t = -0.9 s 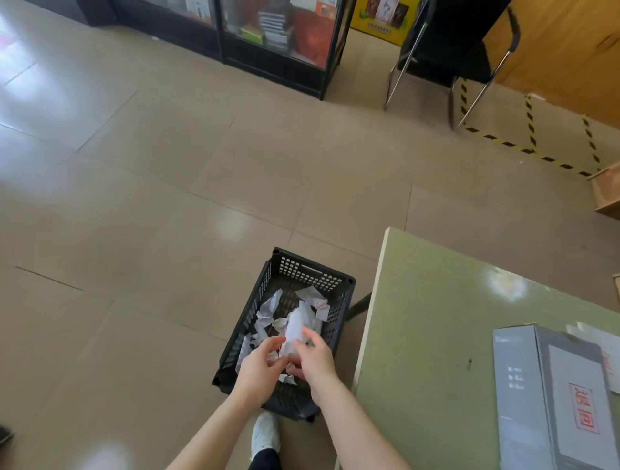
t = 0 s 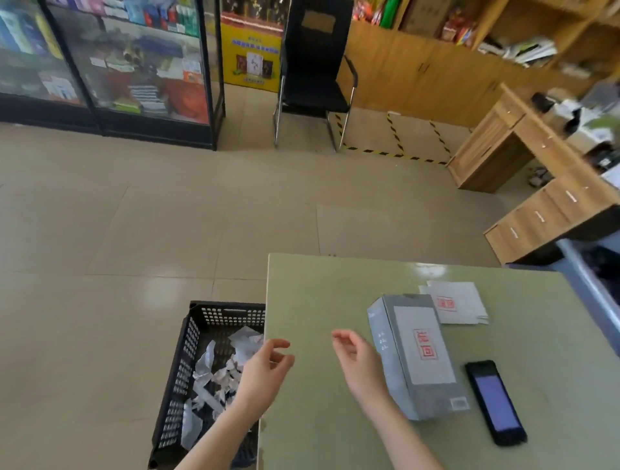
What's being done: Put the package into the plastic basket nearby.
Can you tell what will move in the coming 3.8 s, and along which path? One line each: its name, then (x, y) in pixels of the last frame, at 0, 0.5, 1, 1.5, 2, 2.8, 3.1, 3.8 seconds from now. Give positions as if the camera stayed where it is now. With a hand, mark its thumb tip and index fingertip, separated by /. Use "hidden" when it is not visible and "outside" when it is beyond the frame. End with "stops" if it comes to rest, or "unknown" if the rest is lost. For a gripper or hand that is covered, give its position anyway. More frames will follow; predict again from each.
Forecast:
grey box with red-stamped white label: (418, 355) (418, 355) (431, 350) outside hidden hidden hidden hidden
left hand: (291, 359)/(291, 349) (414, 371)/(386, 340) (433, 372)/(405, 334) outside unknown
right hand: (334, 343)/(328, 338) (436, 352)/(451, 326) (455, 362)/(459, 339) outside unknown

